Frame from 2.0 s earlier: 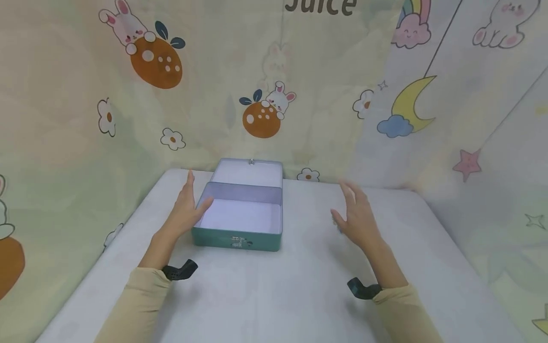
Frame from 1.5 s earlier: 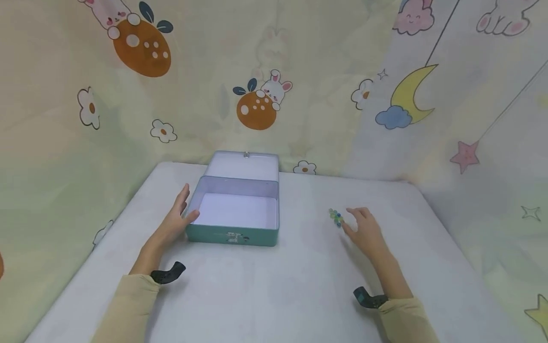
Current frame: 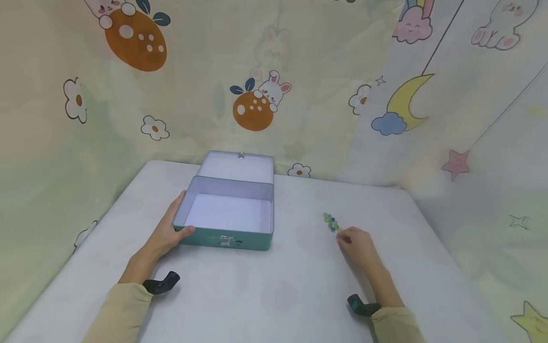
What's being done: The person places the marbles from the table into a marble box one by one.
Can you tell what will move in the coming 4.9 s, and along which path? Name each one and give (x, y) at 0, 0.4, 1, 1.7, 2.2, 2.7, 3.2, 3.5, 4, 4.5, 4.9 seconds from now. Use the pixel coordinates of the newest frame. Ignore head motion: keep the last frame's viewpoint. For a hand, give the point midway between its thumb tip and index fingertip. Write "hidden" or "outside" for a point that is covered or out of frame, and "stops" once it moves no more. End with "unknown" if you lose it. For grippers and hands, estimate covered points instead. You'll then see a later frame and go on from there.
green glass marble: (339, 234) (337, 237) (324, 235) (299, 215) (276, 199) (264, 197) (245, 203) (239, 208) stops
right hand: (342, 241) (339, 241) (327, 238) (300, 217) (278, 202) (265, 200) (246, 207) (242, 212) stops

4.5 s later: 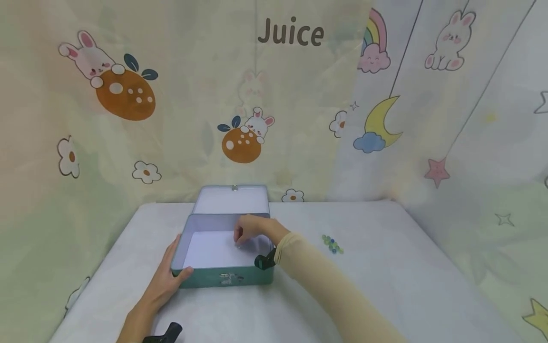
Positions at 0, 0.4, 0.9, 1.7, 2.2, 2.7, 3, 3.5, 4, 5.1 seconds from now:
green glass marble: (236, 243) (237, 243) (236, 243) (243, 255) (243, 255) hidden hidden hidden hidden hidden
right hand: (239, 247) (240, 245) (239, 246) (242, 239) (282, 231) (337, 237) (343, 242) (346, 253) (346, 254) (347, 248)

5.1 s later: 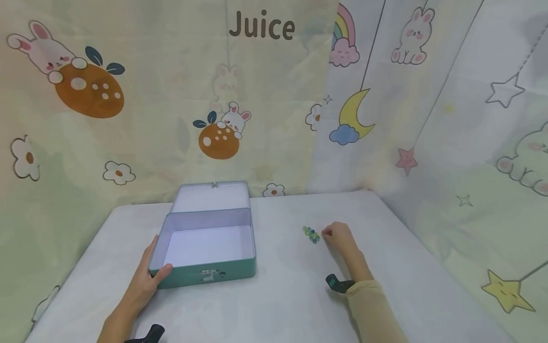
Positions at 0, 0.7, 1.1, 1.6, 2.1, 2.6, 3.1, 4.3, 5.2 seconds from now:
green glass marble: (323, 234) (321, 232) (313, 223) (289, 213) (254, 215) (225, 223) (213, 228) (208, 243) (209, 247)
right hand: (327, 236) (326, 234) (317, 226) (292, 216) (259, 218) (231, 226) (218, 230) (214, 246) (214, 250)

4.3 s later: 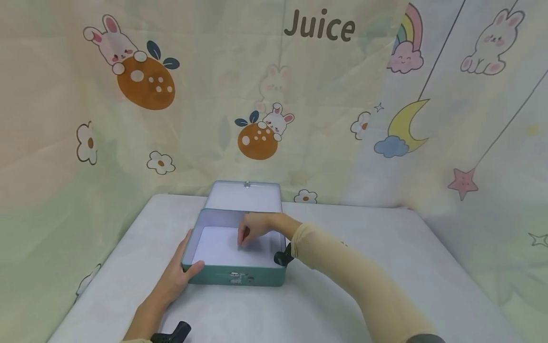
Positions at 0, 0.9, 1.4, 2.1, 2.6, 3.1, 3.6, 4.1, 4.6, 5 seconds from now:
right hand: (243, 247) (243, 252) (243, 240) (290, 230) (321, 237) (340, 238) (348, 249) (352, 255) stops

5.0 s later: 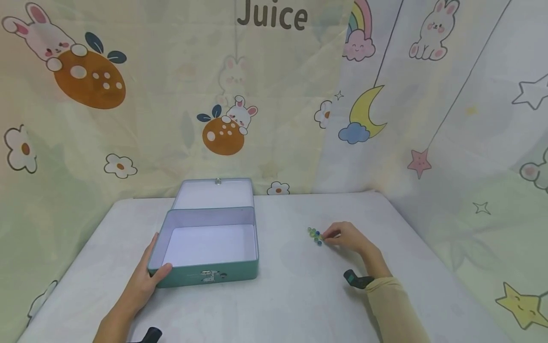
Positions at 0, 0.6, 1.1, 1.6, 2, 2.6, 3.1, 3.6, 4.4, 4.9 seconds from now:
dark teal glass marble: (322, 238) (324, 240) (323, 241) (323, 241) (323, 240) (323, 241) (321, 234) (302, 220) (248, 225) (233, 230)
right hand: (327, 241) (327, 243) (327, 244) (327, 244) (327, 244) (327, 244) (325, 237) (303, 222) (249, 228) (234, 234)

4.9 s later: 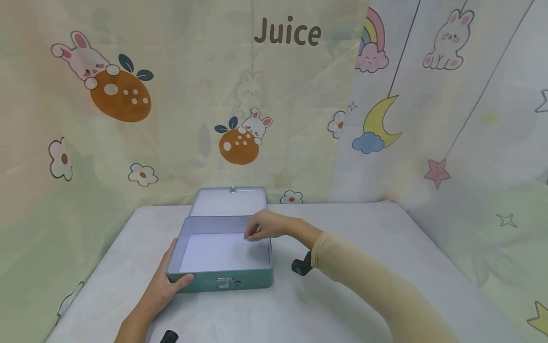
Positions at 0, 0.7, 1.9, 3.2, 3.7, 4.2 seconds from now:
dark teal glass marble: (247, 238) (235, 242) (231, 253) stops
right hand: (249, 242) (238, 244) (233, 255) (284, 234) (316, 238) (330, 238)

